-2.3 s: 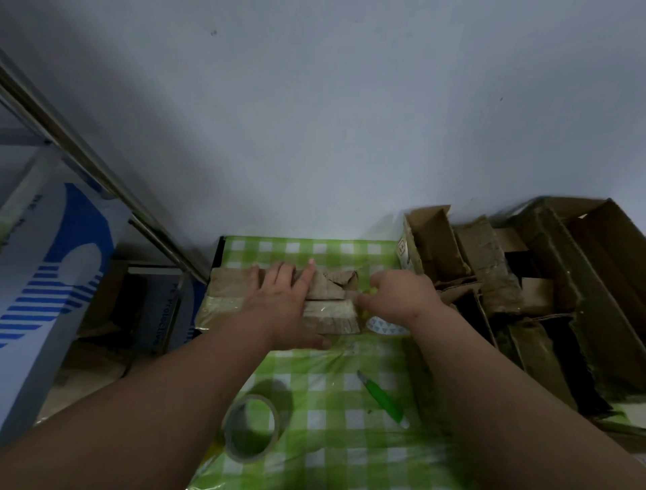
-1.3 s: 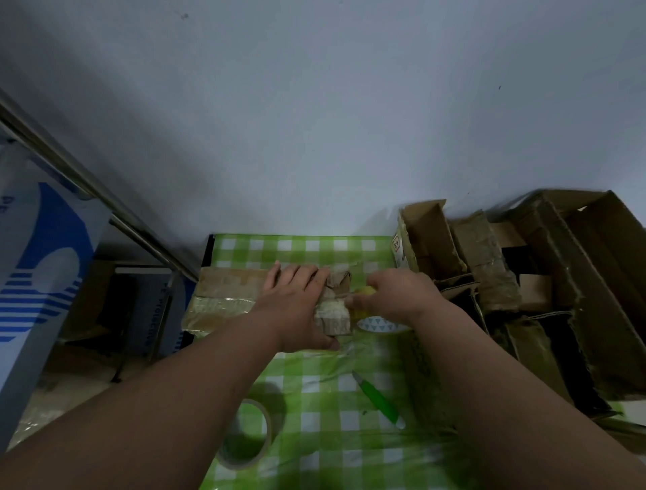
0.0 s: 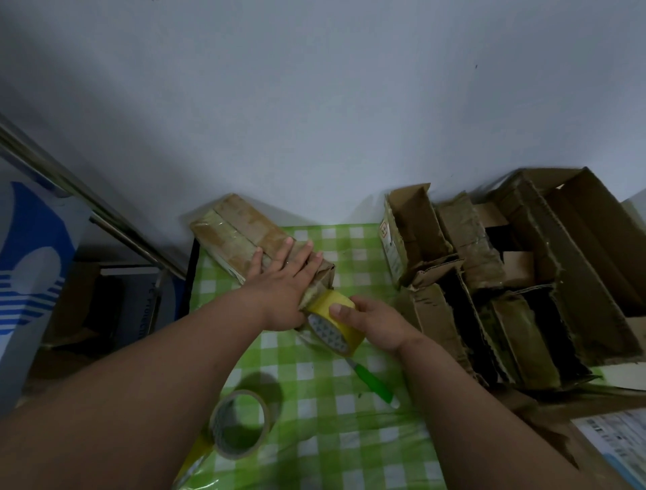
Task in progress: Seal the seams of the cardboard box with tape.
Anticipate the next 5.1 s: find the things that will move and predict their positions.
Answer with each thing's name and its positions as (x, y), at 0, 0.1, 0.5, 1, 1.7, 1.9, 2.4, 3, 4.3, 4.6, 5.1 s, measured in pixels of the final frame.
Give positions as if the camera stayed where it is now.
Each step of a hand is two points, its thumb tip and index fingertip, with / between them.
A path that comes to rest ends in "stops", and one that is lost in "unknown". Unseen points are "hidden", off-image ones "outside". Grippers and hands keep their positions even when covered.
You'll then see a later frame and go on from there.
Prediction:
long taped cardboard box: (260, 255) (263, 254) (257, 255) (254, 258) (248, 262) stops
yellow packing tape roll: (335, 321) (337, 335) (320, 344) (310, 346) (296, 368) (295, 369) (293, 360) (295, 358) (283, 368) (285, 368) (286, 372)
green utility knife: (373, 383) (373, 383) (373, 383) (373, 383) (373, 383) (373, 383) hidden hidden (346, 354) (313, 347) (279, 346)
left hand: (309, 316)/(319, 248) (307, 317)/(321, 250) (287, 322)/(314, 258) (301, 297)/(308, 260) (289, 306)/(298, 267) (290, 315)/(294, 268) (279, 312)/(294, 266) (267, 329)/(248, 345) (268, 345)/(262, 336) (271, 348)/(264, 339) (272, 350)/(268, 342)
right hand: (331, 307)/(330, 311) (330, 313)/(332, 320) (321, 337)/(320, 338) (312, 341)/(306, 343) (296, 347)/(306, 367) (295, 351)/(298, 370) (300, 364)/(302, 372) (305, 367)/(301, 364) (348, 358)/(350, 355) (314, 346)/(309, 339) (279, 339)/(280, 329)

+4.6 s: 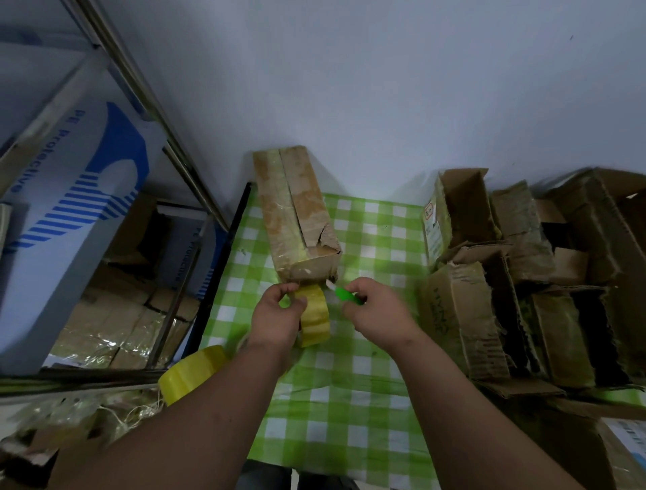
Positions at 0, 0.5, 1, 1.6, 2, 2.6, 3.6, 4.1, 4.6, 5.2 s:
yellow packing tape roll: (313, 315) (314, 319) (314, 323) (310, 322) (315, 326) (300, 315) (310, 322) (321, 296) (336, 300) (349, 288)
green utility knife: (346, 295) (315, 288) (306, 285) (334, 279) (356, 309) hidden hidden hidden hidden (363, 316)
left hand: (303, 295)/(299, 285) (304, 296)/(302, 288) (305, 296)/(303, 291) (302, 302)/(300, 293) (308, 305)/(307, 295) (285, 275)/(285, 290) (301, 284)/(301, 291) (295, 251)/(298, 261) (294, 217)/(291, 223) (275, 217)/(272, 219)
right hand: (345, 299)/(341, 291) (314, 284)/(315, 279) (305, 281)/(315, 293) (339, 278)/(341, 289) (358, 314)/(355, 308) (297, 268)/(322, 222) (341, 285)/(341, 293) (316, 298)/(315, 304) (317, 267)/(336, 277) (331, 230)/(335, 250)

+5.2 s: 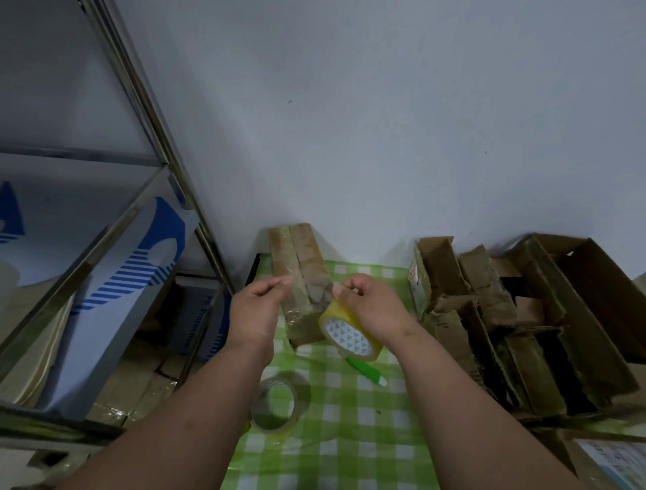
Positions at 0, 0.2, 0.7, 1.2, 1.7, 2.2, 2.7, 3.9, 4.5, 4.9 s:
yellow packing tape roll: (350, 330) (354, 328) (357, 330) (352, 321) (357, 294) (370, 278) (377, 286) (353, 293) (338, 318) (337, 323)
left hand: (291, 277)/(289, 278) (276, 286)/(286, 306) (313, 305)/(308, 309) (285, 288)/(290, 294) (274, 283)/(281, 290) (262, 283)/(267, 290) (258, 287)/(266, 290) (274, 308)/(276, 306) (301, 287)/(285, 293) (303, 292)/(273, 254)
right hand: (333, 285)/(337, 300) (330, 289)/(335, 301) (330, 302)/(332, 309) (352, 312)/(360, 312) (356, 273)/(368, 283) (360, 258)/(373, 266) (357, 262)/(369, 273) (336, 287)/(341, 280) (323, 299)/(321, 302) (324, 305)/(333, 299)

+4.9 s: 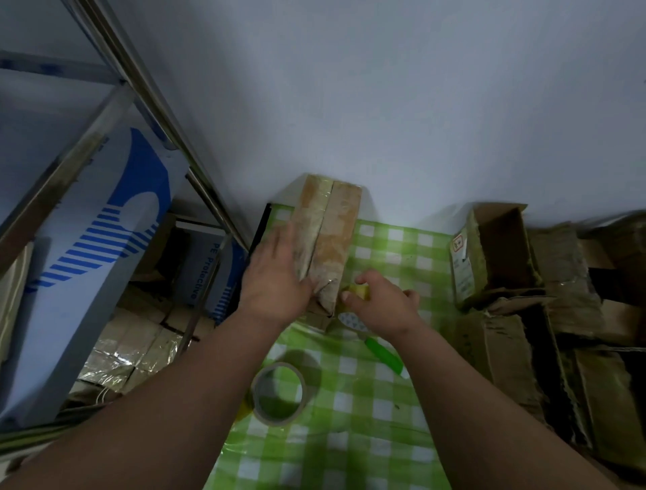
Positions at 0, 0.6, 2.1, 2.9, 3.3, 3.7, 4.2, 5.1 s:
yellow packing tape roll: (359, 308) (357, 316) (363, 322) (363, 320) (369, 323) (367, 321) (369, 332) (372, 336)
green utility knife: (385, 355) (385, 355) (385, 355) (385, 355) (385, 355) (384, 353) (412, 303) (362, 307)
left hand: (319, 272)/(283, 219) (323, 280)/(298, 237) (339, 289)/(302, 231) (360, 329)/(351, 335) (348, 312)/(342, 321) (360, 317)/(339, 306) (357, 323)/(342, 313) (358, 324)/(347, 312)
right hand: (345, 287)/(356, 276) (361, 299)/(363, 301) (371, 303)/(370, 312) (386, 311)/(383, 303) (391, 343)/(394, 326) (393, 355)/(394, 347) (418, 312)/(417, 297) (362, 303)/(360, 297)

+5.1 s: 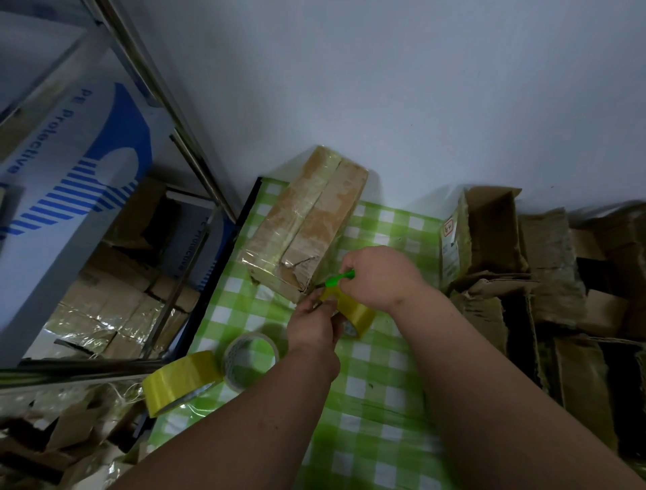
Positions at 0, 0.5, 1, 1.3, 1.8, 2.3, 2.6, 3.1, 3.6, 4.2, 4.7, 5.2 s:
yellow packing tape roll: (349, 311) (350, 311) (349, 318) (354, 321) (357, 328) (359, 321) (359, 313) (361, 309) (352, 312) (336, 305) (298, 311) (287, 323)
green utility knife: (338, 279) (345, 271) (363, 291) hidden hidden hidden hidden hidden hidden hidden (364, 315) (364, 315)
left hand: (336, 299)/(326, 286) (336, 299)/(328, 283) (333, 302)/(330, 286) (339, 305)/(338, 289) (337, 312)/(313, 303) (313, 272)/(321, 216) (302, 276)/(317, 217) (338, 253)/(331, 231) (336, 268)/(325, 275) (302, 262)/(298, 269) (274, 265)/(267, 277) (239, 259)/(242, 269)
right hand: (340, 276)/(340, 271) (351, 267)/(355, 265) (376, 299)/(371, 289) (341, 285)/(342, 288) (350, 292)/(349, 293) (356, 287)/(356, 289) (358, 279)/(358, 280) (356, 269)/(356, 273) (344, 265)/(337, 268) (327, 278)/(340, 256) (304, 305)/(313, 302) (300, 332)/(310, 314)

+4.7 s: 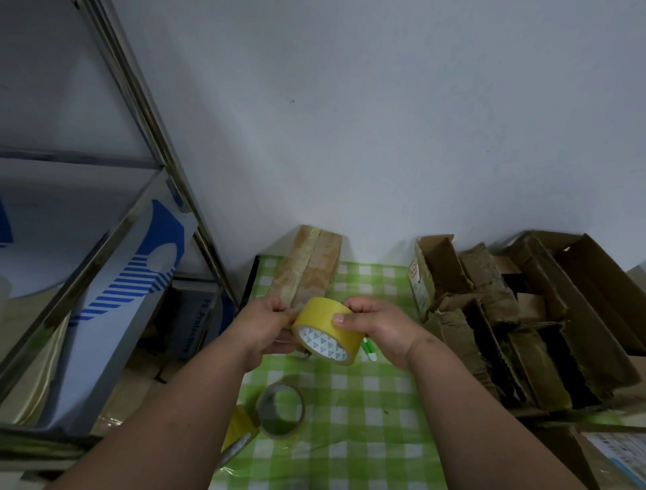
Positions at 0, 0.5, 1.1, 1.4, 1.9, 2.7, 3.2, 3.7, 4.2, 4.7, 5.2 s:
yellow packing tape roll: (328, 330) (321, 341) (330, 341) (345, 342) (361, 338) (353, 333) (346, 337) (335, 331) hidden hidden hidden
left hand: (298, 308)/(295, 319) (271, 309)/(275, 316) (257, 306)/(260, 313) (250, 304)/(252, 310) (243, 292)/(245, 298) (241, 297)/(241, 302) (247, 309)/(247, 313) (259, 311)/(258, 316) (275, 304)/(265, 305) (277, 320)/(263, 288) (268, 317)/(260, 291)
right hand: (333, 323)/(336, 324) (334, 341)/(334, 336) (341, 336)/(348, 337) (333, 319)/(350, 331) (343, 308)/(360, 325) (343, 302)/(360, 318) (337, 308)/(348, 325) (328, 306)/(329, 304) (299, 321)/(321, 320) (295, 327)/(319, 315) (296, 324)/(315, 327)

